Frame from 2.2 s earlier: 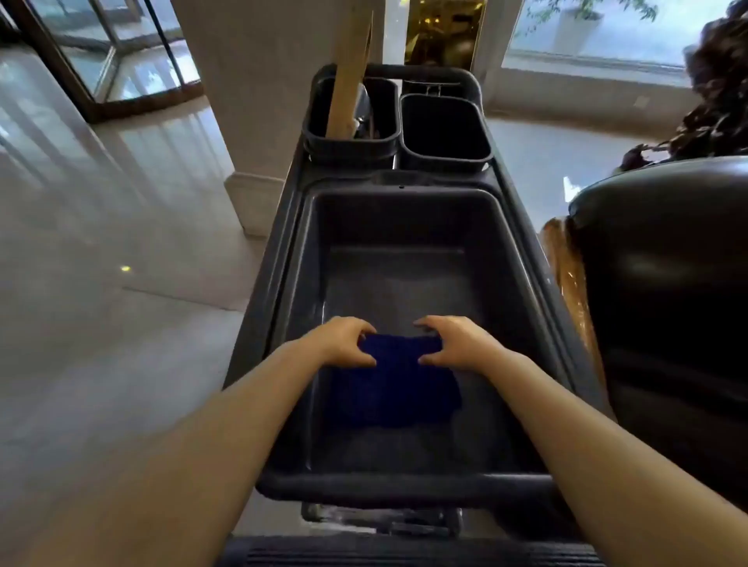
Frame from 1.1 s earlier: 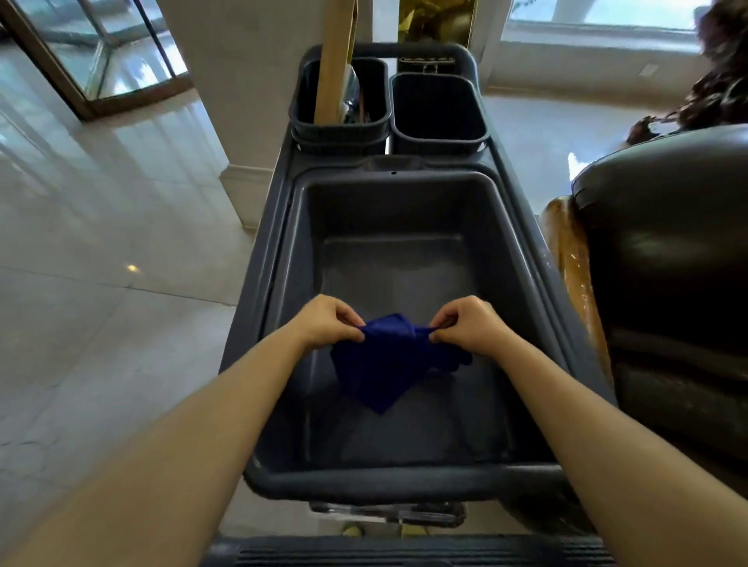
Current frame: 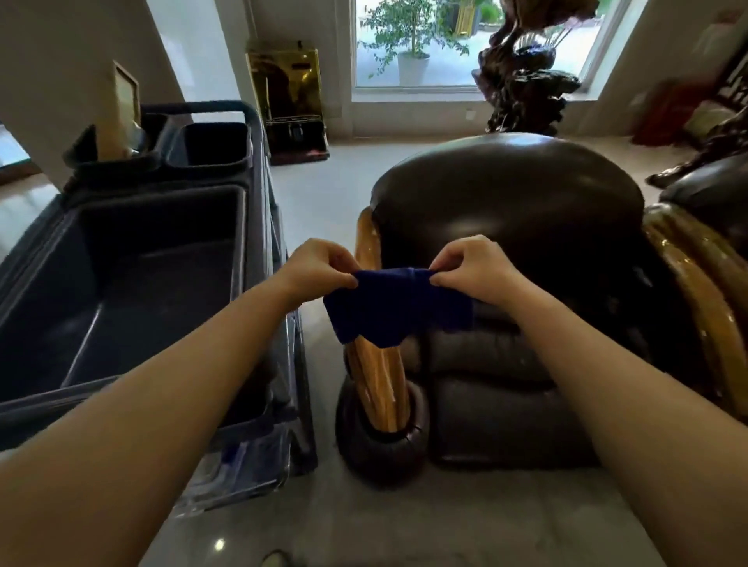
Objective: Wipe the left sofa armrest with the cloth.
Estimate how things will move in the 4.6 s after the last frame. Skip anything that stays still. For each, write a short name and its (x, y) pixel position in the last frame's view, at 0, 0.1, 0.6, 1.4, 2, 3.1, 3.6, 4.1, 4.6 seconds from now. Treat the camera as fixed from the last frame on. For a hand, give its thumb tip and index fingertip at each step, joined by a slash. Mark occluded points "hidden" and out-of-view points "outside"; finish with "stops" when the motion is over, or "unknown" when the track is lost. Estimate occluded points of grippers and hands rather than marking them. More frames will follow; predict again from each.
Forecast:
blue cloth: (395, 303) (408, 335) (398, 404) (392, 397) (380, 342) (372, 283) (370, 255) (369, 247) (372, 247)
left hand: (352, 283)/(361, 276) (368, 312)/(377, 306) (377, 393)/(383, 387) (389, 406)/(385, 383) (374, 346)/(369, 328) (368, 287)/(361, 274) (367, 259)/(360, 243) (368, 254)/(363, 241) (375, 249)/(374, 228)
right hand: (430, 281)/(429, 273) (439, 315)/(439, 307) (422, 394)/(419, 387) (395, 401)/(402, 379) (381, 343)/(387, 323) (376, 280)/(385, 267) (373, 253)/(379, 238) (372, 245)/(378, 231) (378, 253)/(383, 232)

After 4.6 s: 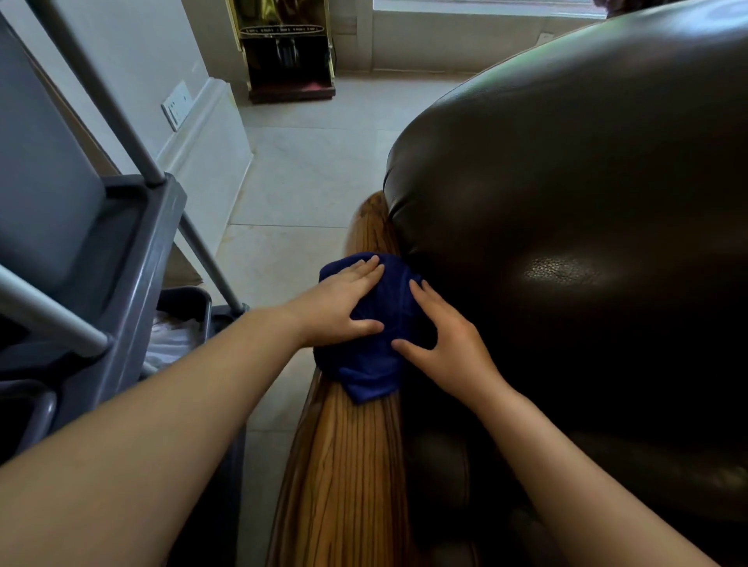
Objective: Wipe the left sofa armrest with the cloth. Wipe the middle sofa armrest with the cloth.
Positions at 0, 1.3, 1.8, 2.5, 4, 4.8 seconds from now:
blue cloth: (374, 327) (446, 555) hidden hidden hidden outside
left hand: (385, 323)/(385, 257) (396, 512)/(425, 486) unknown
right hand: (391, 338)/(411, 273) (509, 537)/(480, 478) unknown

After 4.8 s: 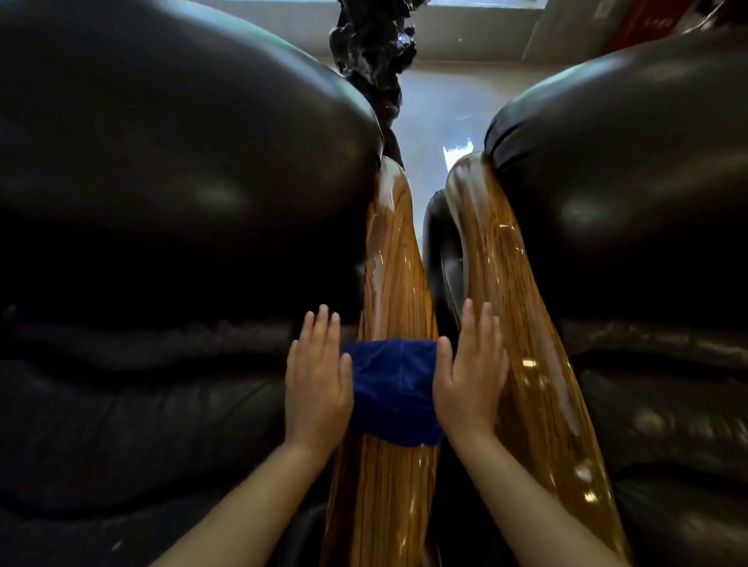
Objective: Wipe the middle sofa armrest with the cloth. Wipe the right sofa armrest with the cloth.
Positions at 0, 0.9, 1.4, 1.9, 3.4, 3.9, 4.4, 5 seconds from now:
blue cloth: (393, 389) (391, 266) (389, 255) (397, 234) (480, 276) outside outside (600, 531)
left hand: (345, 351)/(335, 313) (383, 252)/(367, 224) (384, 260)/(357, 232) (393, 244)/(395, 199) (457, 261)/(467, 240) outside outside (574, 544)/(569, 506)
right hand: (442, 336)/(467, 301) (400, 239)/(431, 219) (399, 252)/(426, 225) (406, 238)/(430, 209) (513, 270)/(507, 232) outside outside (627, 521)/(612, 476)

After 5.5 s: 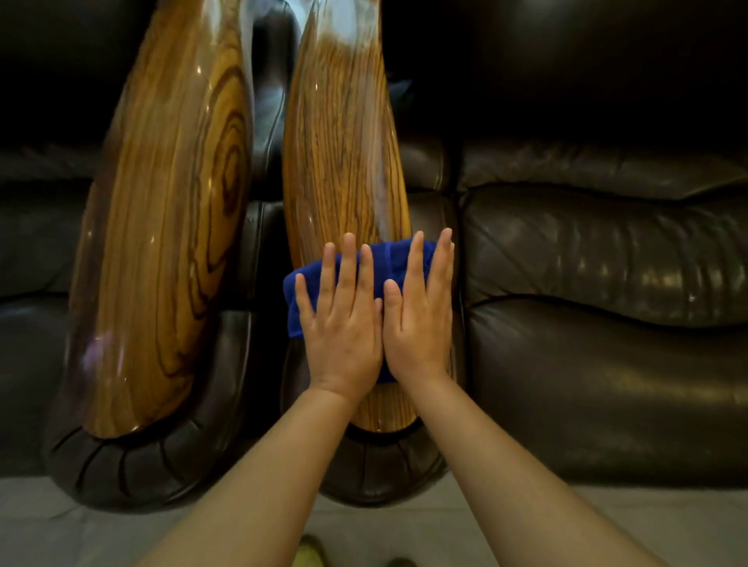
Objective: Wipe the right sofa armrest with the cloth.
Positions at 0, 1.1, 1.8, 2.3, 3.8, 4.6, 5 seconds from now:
blue cloth: (376, 298) (348, 57) (353, 34) (352, 24) hidden hidden hidden
left hand: (372, 297)/(354, 248) (340, 34)/outside (339, 48)/outside (342, 26)/outside unknown
right hand: (393, 277)/(425, 233) (359, 33)/(389, 7) (353, 49)/outside (347, 46)/outside unknown

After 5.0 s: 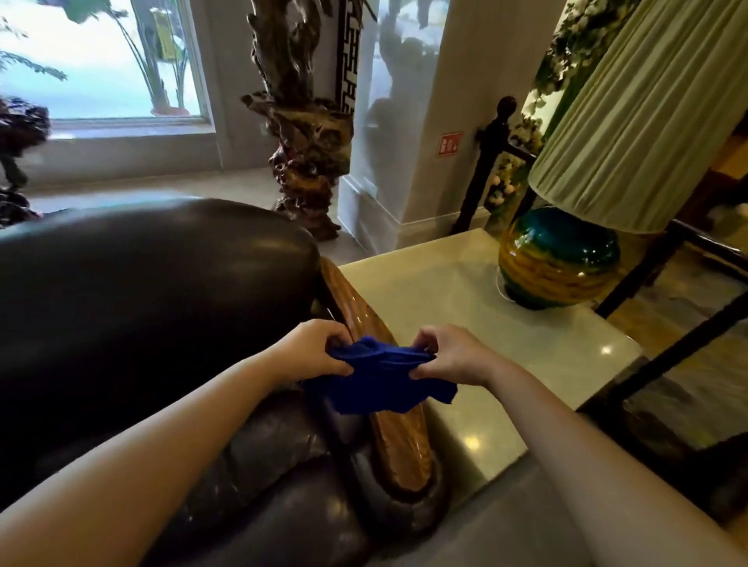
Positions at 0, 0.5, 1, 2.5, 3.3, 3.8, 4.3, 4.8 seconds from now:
blue cloth: (379, 378) (434, 433) (422, 385) (384, 363) (362, 318) (348, 299) (346, 296) (354, 301)
left hand: (353, 371)/(355, 356) (413, 439)/(413, 423) (405, 388)/(405, 377) (371, 357)/(354, 346) (357, 318)/(344, 305) (346, 298)/(333, 282) (344, 287)/(341, 273) (358, 292)/(361, 286)
right hand: (407, 374)/(407, 354) (453, 425)/(448, 410) (439, 381)/(434, 369) (384, 347)/(389, 332) (363, 309)/(364, 295) (351, 289)/(355, 277) (353, 294)/(354, 281) (359, 299)/(358, 297)

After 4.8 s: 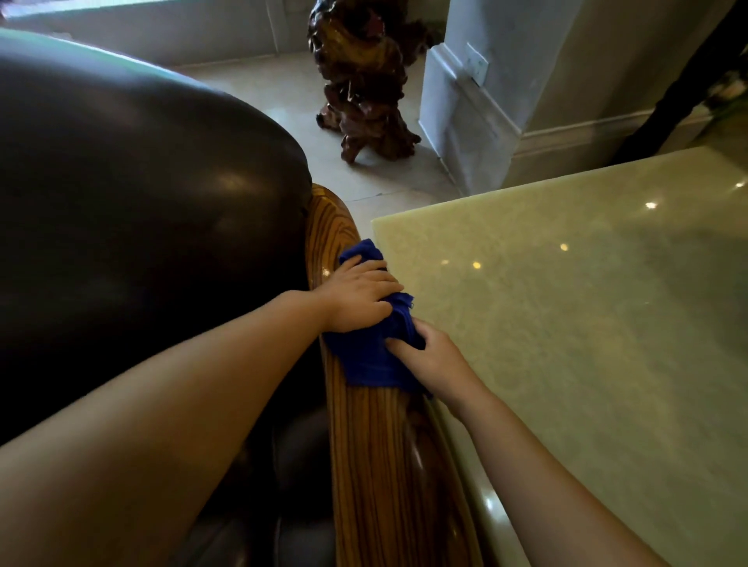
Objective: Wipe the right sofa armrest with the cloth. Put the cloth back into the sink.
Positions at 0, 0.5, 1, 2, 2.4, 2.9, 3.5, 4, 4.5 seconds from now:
blue cloth: (374, 327) (377, 355) (461, 512) hidden hidden hidden hidden hidden hidden
left hand: (388, 302)/(404, 281) (362, 361)/(401, 319) (428, 481)/(449, 451) unknown
right hand: (381, 336)/(383, 321) (398, 375)/(407, 341) (505, 506)/(473, 481) unknown

